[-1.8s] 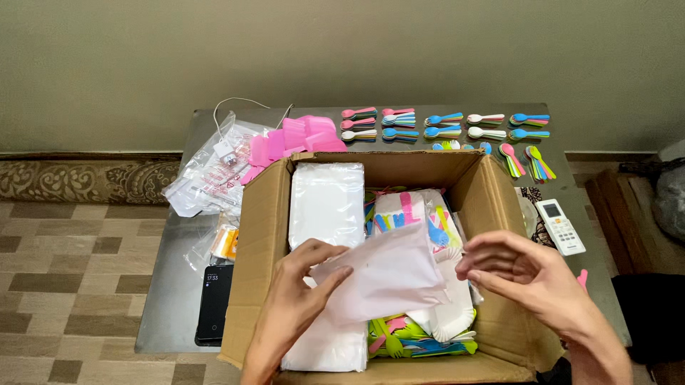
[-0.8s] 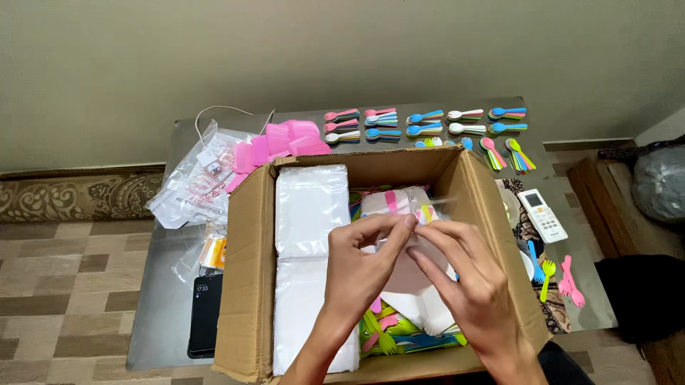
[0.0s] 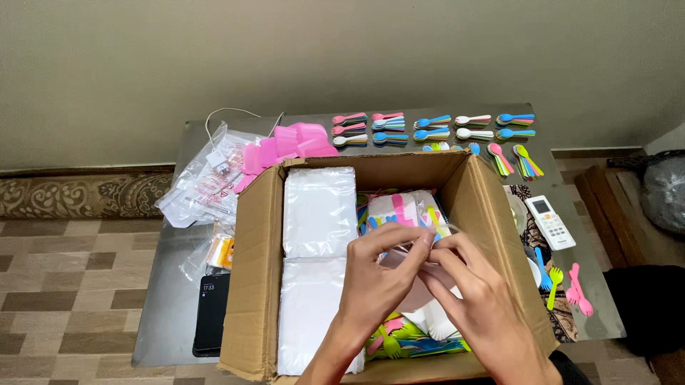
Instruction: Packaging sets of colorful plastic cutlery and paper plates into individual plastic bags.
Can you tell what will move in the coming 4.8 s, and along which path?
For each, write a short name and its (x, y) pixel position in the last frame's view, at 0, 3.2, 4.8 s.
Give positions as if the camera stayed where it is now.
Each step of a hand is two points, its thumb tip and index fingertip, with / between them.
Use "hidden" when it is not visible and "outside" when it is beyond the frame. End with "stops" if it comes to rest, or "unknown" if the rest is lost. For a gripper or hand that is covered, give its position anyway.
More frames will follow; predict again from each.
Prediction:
clear plastic bag: (412, 280) (365, 227) (302, 184)
left hand: (424, 236)/(433, 239) (337, 184)/(363, 176) (255, 165)/(296, 140)

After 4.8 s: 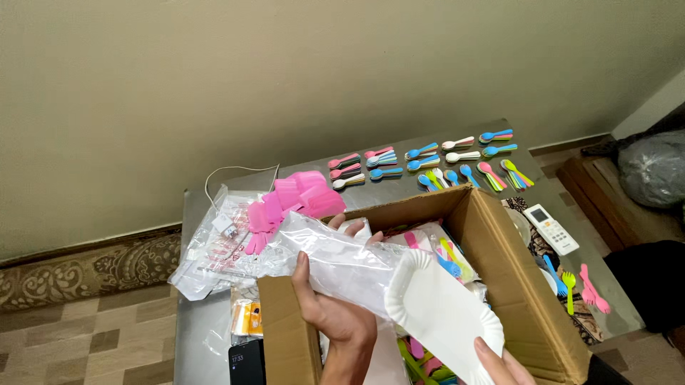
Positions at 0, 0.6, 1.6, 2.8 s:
clear plastic bag: (342, 262) (359, 243) (425, 301) (330, 291)
white paper plates: hidden (417, 302) (448, 326) (334, 290)
left hand: (300, 256)/(326, 219) (368, 261)/(402, 227) (423, 282)/(469, 282) (288, 286)/(341, 261)

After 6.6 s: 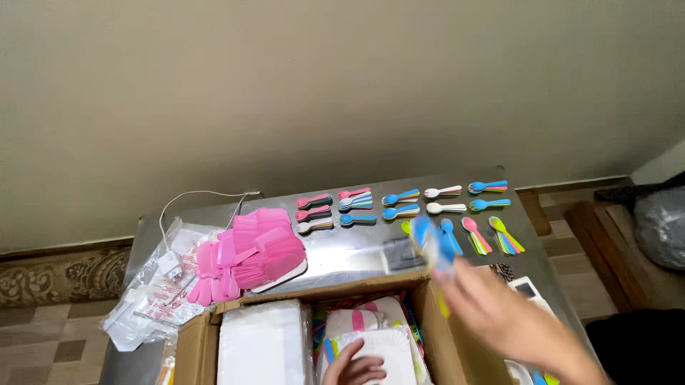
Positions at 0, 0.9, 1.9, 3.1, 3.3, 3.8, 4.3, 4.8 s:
bunch of multicolored sporks: (431, 251) outside outside outside outside outside outside outside
right hand: (435, 279)/(446, 286) outside outside outside outside outside outside outside

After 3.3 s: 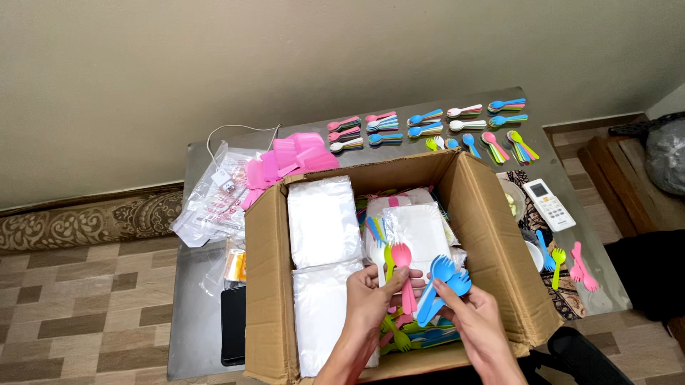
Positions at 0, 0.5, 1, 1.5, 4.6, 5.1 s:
small bunch of green and white sporks: (435, 143) (435, 143) (435, 143) (435, 143) hidden (419, 144)
right hand: (436, 284)/(431, 281) (436, 284)/(433, 283) (434, 282)/(428, 283) (421, 281)/(419, 282) (431, 150)/(431, 154) (418, 149)/(419, 147)

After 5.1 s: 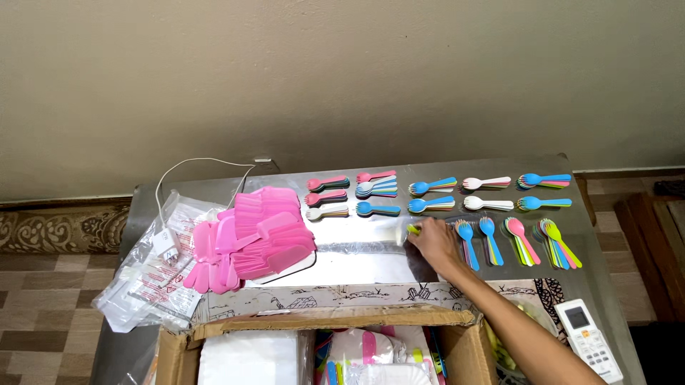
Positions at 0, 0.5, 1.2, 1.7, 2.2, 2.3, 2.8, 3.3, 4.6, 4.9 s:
clear plastic bag: (396, 375) (396, 375) (396, 375) (396, 375) (396, 375) (396, 375) (396, 375) (396, 375) outside outside
white paper plates: (398, 378) (398, 378) (398, 378) (398, 378) (398, 378) (398, 378) (398, 378) (398, 378) outside outside
small bunch of green and white sporks: (415, 231) (460, 252) outside hidden hidden hidden hidden hidden hidden hidden
right hand: (413, 236)/(415, 234) (462, 256)/(463, 246) outside outside outside outside outside outside outside outside

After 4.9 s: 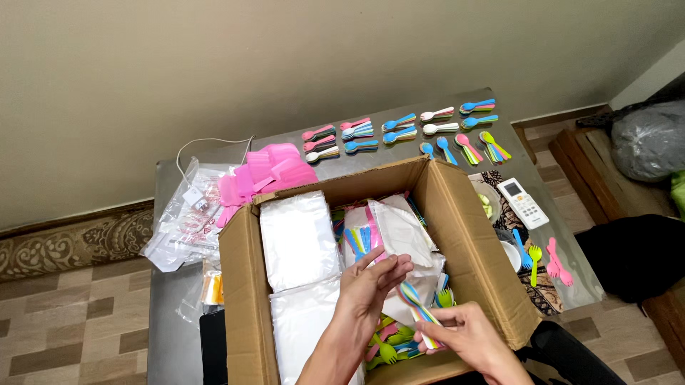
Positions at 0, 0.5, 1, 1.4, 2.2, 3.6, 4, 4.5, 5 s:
clear plastic bag: (405, 235) (405, 241) (407, 244) (404, 244) (405, 247) (410, 247) stops
white paper plates: (407, 235) (407, 242) (409, 245) (406, 245) (407, 248) (413, 248) stops
bunch of multicolored sporks: (421, 312) (427, 292) (439, 282) (436, 269) (414, 243) (413, 241) (415, 238) stops
pink plastic spork: hidden hidden hidden hidden (424, 264) (418, 267) (437, 272) (444, 281) (444, 289)
left hand: (395, 258)/(384, 250) (402, 271)/(388, 261) (411, 287)/(396, 274) (413, 284)/(400, 273) (416, 288)/(403, 274) stops
right hand: (417, 325)/(410, 325) (420, 304)/(413, 303) (430, 292)/(427, 284) (432, 288)/(438, 270) (430, 281)/(433, 272) (428, 277)/(426, 271) (445, 291)/(445, 287) (464, 299)/(457, 301) (467, 316)/(458, 320)

